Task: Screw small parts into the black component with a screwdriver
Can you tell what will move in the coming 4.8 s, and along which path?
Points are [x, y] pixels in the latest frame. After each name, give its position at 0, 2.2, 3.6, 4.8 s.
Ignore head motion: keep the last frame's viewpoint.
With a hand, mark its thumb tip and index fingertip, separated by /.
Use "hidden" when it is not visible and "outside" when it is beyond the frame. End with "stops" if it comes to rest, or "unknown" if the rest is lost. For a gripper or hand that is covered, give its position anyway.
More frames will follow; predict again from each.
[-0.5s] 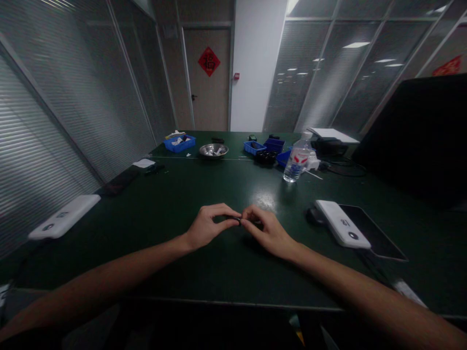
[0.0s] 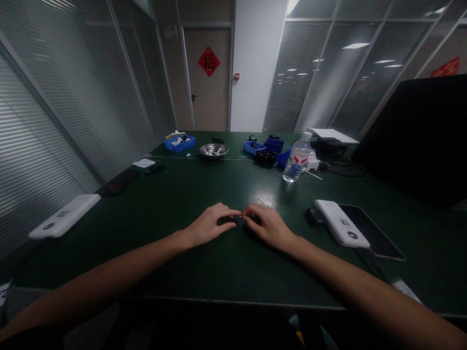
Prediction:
left hand: [235, 226]/[243, 215] [146, 188]/[149, 185] [145, 187]/[148, 186] [149, 188]/[152, 184]

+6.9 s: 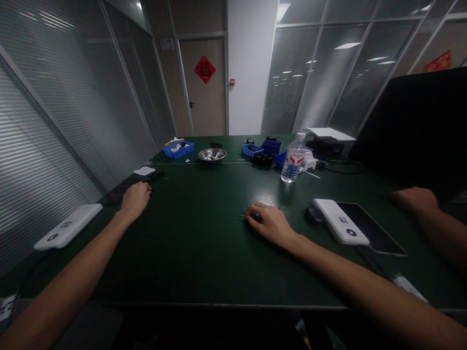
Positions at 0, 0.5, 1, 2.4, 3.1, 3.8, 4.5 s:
small black plastic component: hidden [164, 195] [211, 212] [232, 220] [232, 219] [233, 222] [235, 224]
left hand: [150, 192]/[151, 193] [165, 196]/[166, 195] [213, 217]/[215, 215] [232, 221]/[230, 219] [232, 222]/[236, 217] [233, 224]/[239, 220] [236, 226]/[242, 222]

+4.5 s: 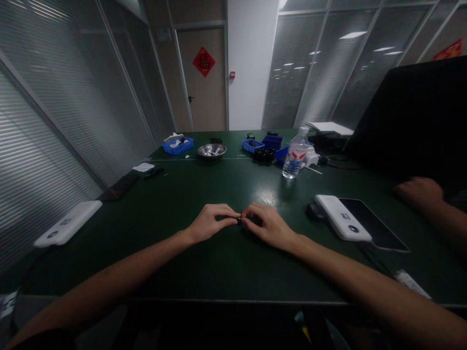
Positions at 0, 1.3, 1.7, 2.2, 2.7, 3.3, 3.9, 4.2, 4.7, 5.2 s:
small black-handled screwdriver: [255, 220] [255, 214] stops
small black plastic component: [236, 221] [238, 219] [235, 222] [233, 220] [234, 219] [203, 187] [159, 180] [157, 180] hidden hidden
left hand: [237, 223]/[243, 218] [237, 220]/[246, 214] [235, 219]/[244, 214] [236, 226]/[240, 220] [235, 220]/[243, 216] [203, 188]/[207, 186] [161, 181]/[161, 179] stops
right hand: [247, 221]/[244, 220] [248, 216]/[247, 216] [253, 214]/[252, 213] stops

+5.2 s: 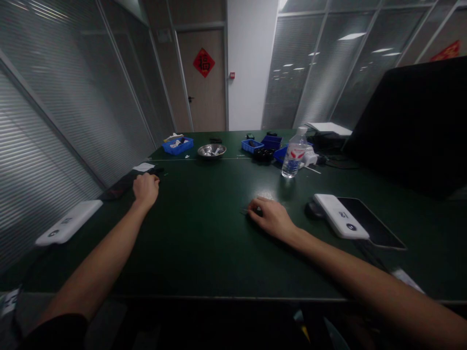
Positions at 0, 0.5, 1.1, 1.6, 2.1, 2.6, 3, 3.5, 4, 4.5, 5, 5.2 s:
small black-handled screwdriver: [257, 211] [257, 211] [256, 211] [257, 211] [256, 212] [256, 212] [254, 214] [252, 216] [252, 217] stops
small black plastic component: hidden hidden hidden hidden [220, 197] [229, 213] [229, 214] [231, 216] stops
left hand: [158, 181]/[158, 180] [159, 181]/[158, 182] [159, 182]/[158, 181] [160, 181]/[160, 181] [218, 198]/[220, 197] [231, 217]/[233, 214] [232, 219]/[235, 214] [233, 222]/[238, 217] [233, 222]/[238, 218] [234, 224]/[239, 220] stops
right hand: [251, 212]/[250, 212] [251, 212]/[250, 212] [251, 213]/[250, 212] [251, 213]/[250, 212] [251, 213]/[250, 212] [251, 213]/[250, 213] [248, 216]/[247, 216] [247, 219]/[244, 218] [246, 219]/[242, 218] stops

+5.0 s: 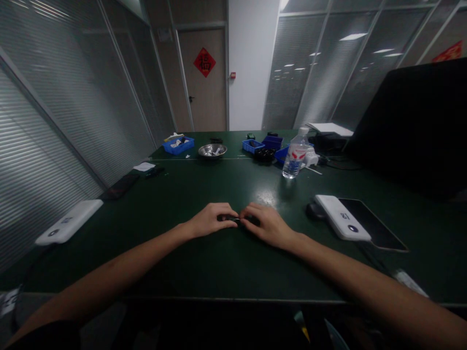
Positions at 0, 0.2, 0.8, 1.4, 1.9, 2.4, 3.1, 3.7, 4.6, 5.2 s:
small black plastic component: [233, 221] [233, 220] [234, 221] [234, 222] [232, 219] [228, 211] [166, 180] [163, 179] hidden hidden
left hand: [236, 227]/[240, 220] [236, 227]/[239, 219] [234, 218]/[236, 219] [228, 205]/[229, 206] [235, 222]/[234, 217] [230, 215]/[230, 211] [170, 182]/[170, 179] [166, 181]/[167, 179] [159, 182]/[160, 180] [160, 182]/[161, 180]

